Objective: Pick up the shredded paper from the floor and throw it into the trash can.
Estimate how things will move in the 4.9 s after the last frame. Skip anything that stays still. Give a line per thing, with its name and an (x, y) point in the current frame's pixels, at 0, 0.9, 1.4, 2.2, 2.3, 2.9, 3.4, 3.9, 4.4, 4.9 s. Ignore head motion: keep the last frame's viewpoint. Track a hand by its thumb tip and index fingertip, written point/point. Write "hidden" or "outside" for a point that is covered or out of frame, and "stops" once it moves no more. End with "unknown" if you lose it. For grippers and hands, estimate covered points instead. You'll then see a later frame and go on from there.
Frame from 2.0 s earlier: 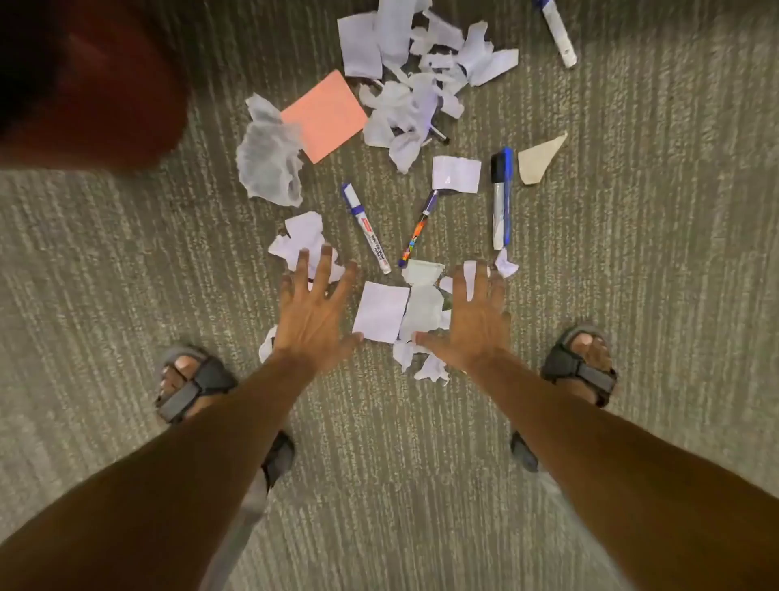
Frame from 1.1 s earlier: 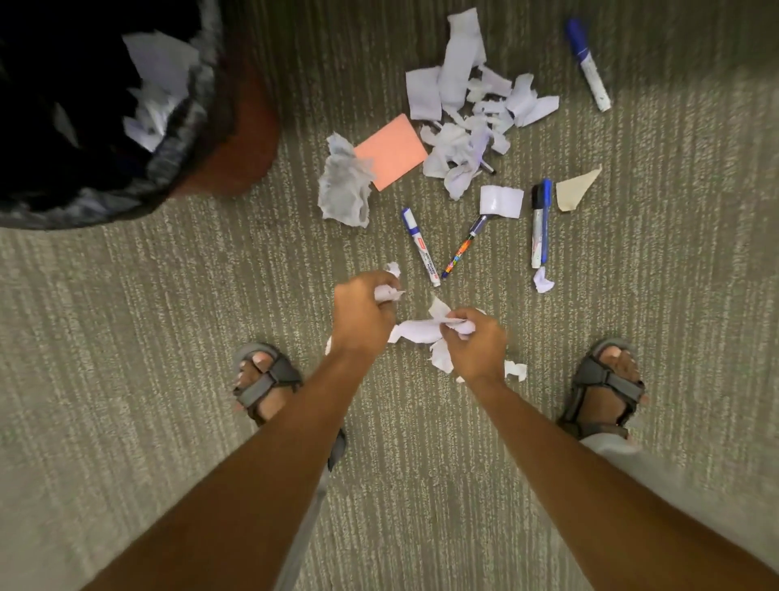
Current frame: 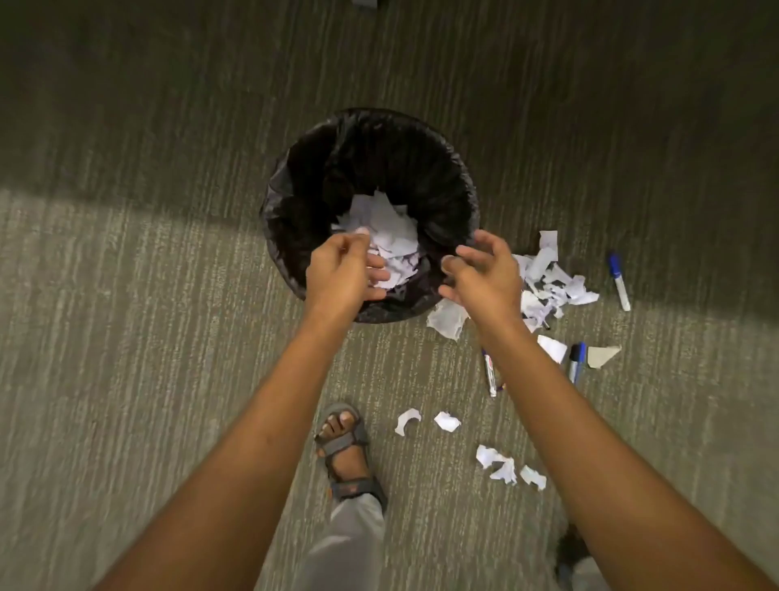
pair of small white paper scraps: (428, 422) (441, 424) (459, 431) (497, 475) (502, 468) (498, 292) (374, 249) hidden hidden hidden
bunch of small white paper scraps: (505, 468) (504, 466) (488, 453) (555, 417) (558, 425) (541, 322) hidden hidden hidden hidden
left hand: (362, 232)/(373, 243) (425, 429)/(425, 423) (443, 431)/(447, 422) (484, 462)/(489, 456) (487, 461)/(491, 454) (482, 292)/(477, 282) (384, 257)/(349, 217) (533, 337)/(540, 337) (522, 356)/(511, 342) (458, 334)/(451, 310)
right hand: (445, 258)/(471, 234) (520, 474)/(527, 471) (495, 470)/(497, 466) (558, 416)/(561, 415) (559, 421)/(561, 422) (534, 315)/(541, 316) (442, 237)/(458, 234) (633, 375)/(641, 371) (647, 364)/(655, 361) (514, 309)/(550, 280)

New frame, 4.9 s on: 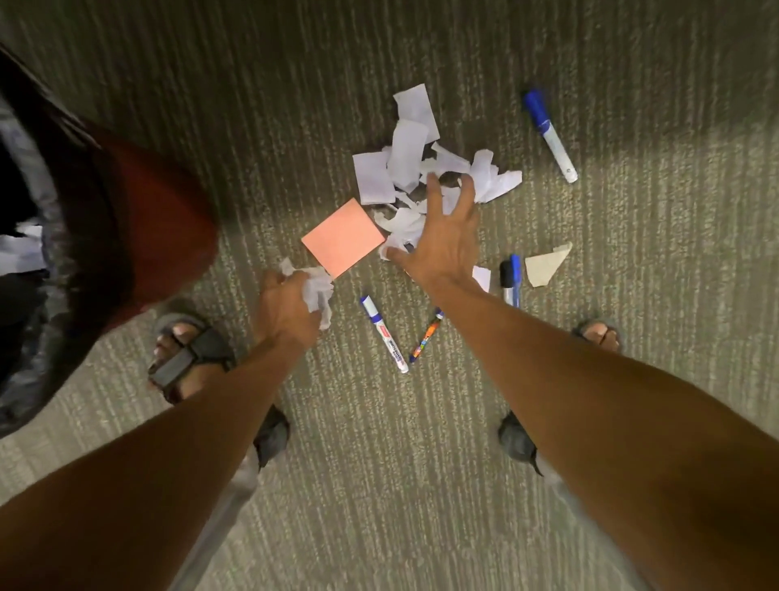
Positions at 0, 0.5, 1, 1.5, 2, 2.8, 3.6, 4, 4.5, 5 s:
crumpled white tissue: (314, 290) (327, 292) outside outside outside hidden hidden hidden hidden hidden
clump of shredded white paper: (410, 223) (442, 233) (64, 32) outside outside hidden hidden hidden hidden hidden
bunch of flat white paper pieces: (399, 152) (399, 152) (399, 152) (399, 152) (399, 152) (399, 152) (410, 151) (376, 165) (427, 143) (393, 156)
beige and white paper scraps: (545, 266) (545, 266) (545, 266) (545, 266) (545, 266) (543, 264) (471, 205) (466, 203) (454, 197) (491, 203)
left hand: (322, 310)/(304, 276) (325, 311)/(315, 279) outside outside outside (473, 284)/(468, 255) (415, 182)/(403, 178) (373, 168)/(346, 146) (422, 125)/(418, 113) (395, 146)/(377, 120)
right hand: (388, 247)/(431, 180) (447, 238)/(454, 227) unknown

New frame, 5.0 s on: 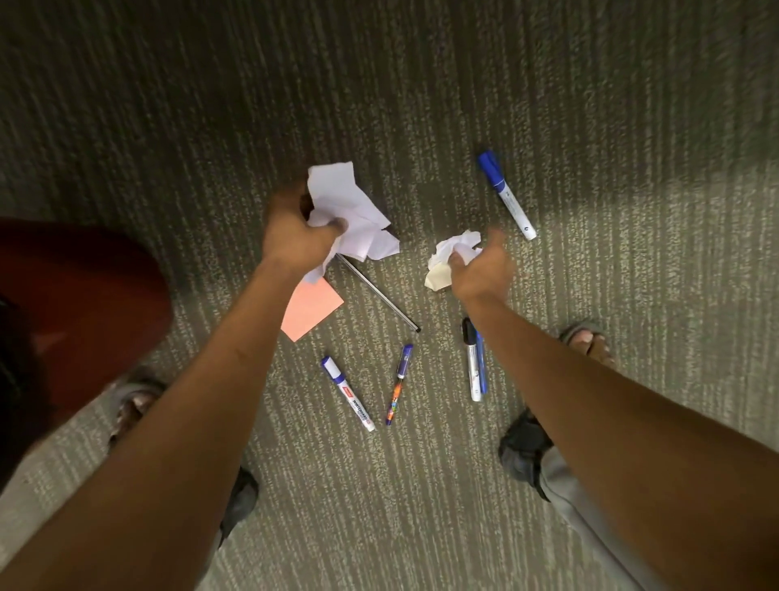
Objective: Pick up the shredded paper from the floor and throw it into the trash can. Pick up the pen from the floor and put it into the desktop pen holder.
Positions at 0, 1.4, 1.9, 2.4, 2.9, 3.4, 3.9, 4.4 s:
bunch of flat white paper pieces: (348, 217) outside outside outside hidden hidden hidden hidden
beige and white paper scraps: (449, 261) outside hidden hidden hidden hidden hidden hidden
white marker with blue band: (348, 394) (348, 394) (348, 394) (348, 394) (348, 394) (348, 394) (352, 387) (385, 303)
white marker with black cap: (472, 359) (472, 359) (472, 359) (472, 359) (472, 359) (472, 360) (471, 356) (506, 180)
left hand: (342, 220)/(324, 192) outside outside (199, 428)/(199, 423) (357, 393)/(337, 386) (368, 399)/(336, 401) (354, 380)/(348, 387) (394, 287)/(403, 288)
right hand: (455, 252)/(481, 230) outside outside (446, 351)/(455, 353) (483, 367)/(489, 366) (459, 375)/(477, 365) (460, 357)/(474, 351) (507, 188)/(511, 174)

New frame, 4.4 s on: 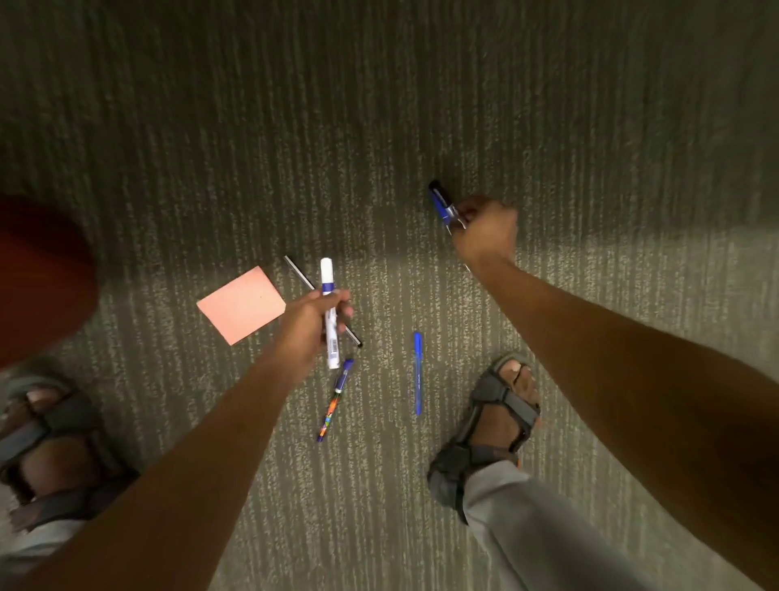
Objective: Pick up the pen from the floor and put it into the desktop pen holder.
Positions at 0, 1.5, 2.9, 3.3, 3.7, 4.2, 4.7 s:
white marker with blue band: (330, 313) (242, 407) (401, 429) hidden hidden hidden hidden
white marker with black cap: (453, 213) (220, 426) (351, 497) hidden hidden hidden hidden
white marker with blue cap: (448, 222) (233, 428) (379, 478) hidden hidden hidden hidden
orange and blue patterned pen: (335, 400) (335, 400) (526, 383) hidden hidden hidden hidden
blue ballpoint pen: (417, 373) (417, 373) (545, 409) hidden hidden hidden hidden
left hand: (341, 298)/(348, 299) (262, 392)/(263, 391) (418, 420)/(413, 345) unknown
right hand: (453, 220)/(458, 209) (340, 393)/(356, 398) (533, 387)/(546, 371) unknown

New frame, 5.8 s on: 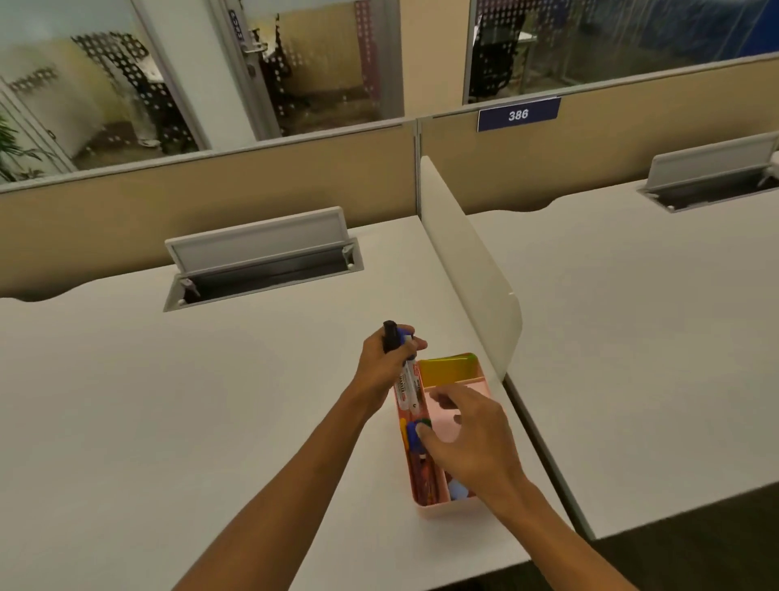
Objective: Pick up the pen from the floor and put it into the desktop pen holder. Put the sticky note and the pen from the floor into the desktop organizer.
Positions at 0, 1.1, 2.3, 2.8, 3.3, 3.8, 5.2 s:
white marker with black cap: (399, 366) (399, 381) stops
left hand: (412, 340)/(415, 333) outside outside outside outside outside outside/(282, 569)
right hand: (413, 424)/(430, 388) outside/(283, 574) outside outside outside outside outside

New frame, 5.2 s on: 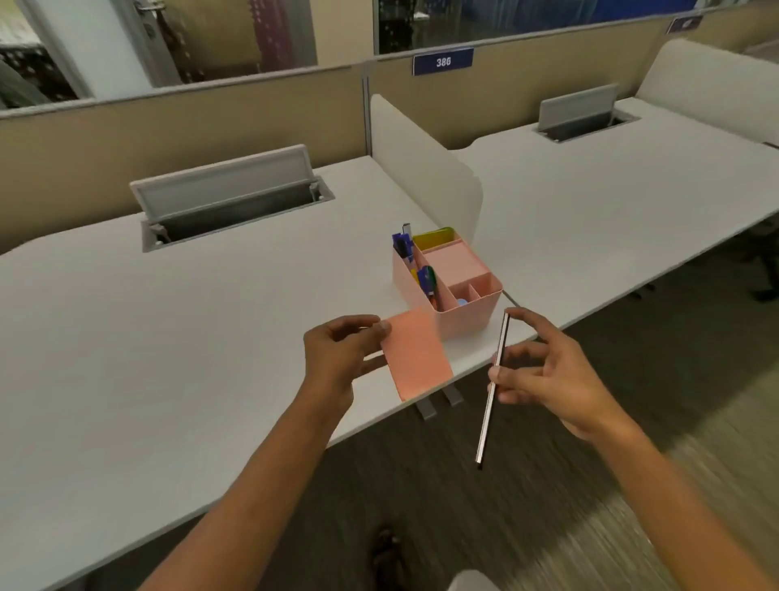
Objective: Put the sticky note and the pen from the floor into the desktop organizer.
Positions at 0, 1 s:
pink sticky note pad: (415, 353) (448, 196)
thin silver and black pencil: (492, 390) (501, 243)
left hand: (388, 323)/(379, 320) (414, 203)/(413, 202)
right hand: (490, 380)/(502, 309) (491, 242)/(499, 204)

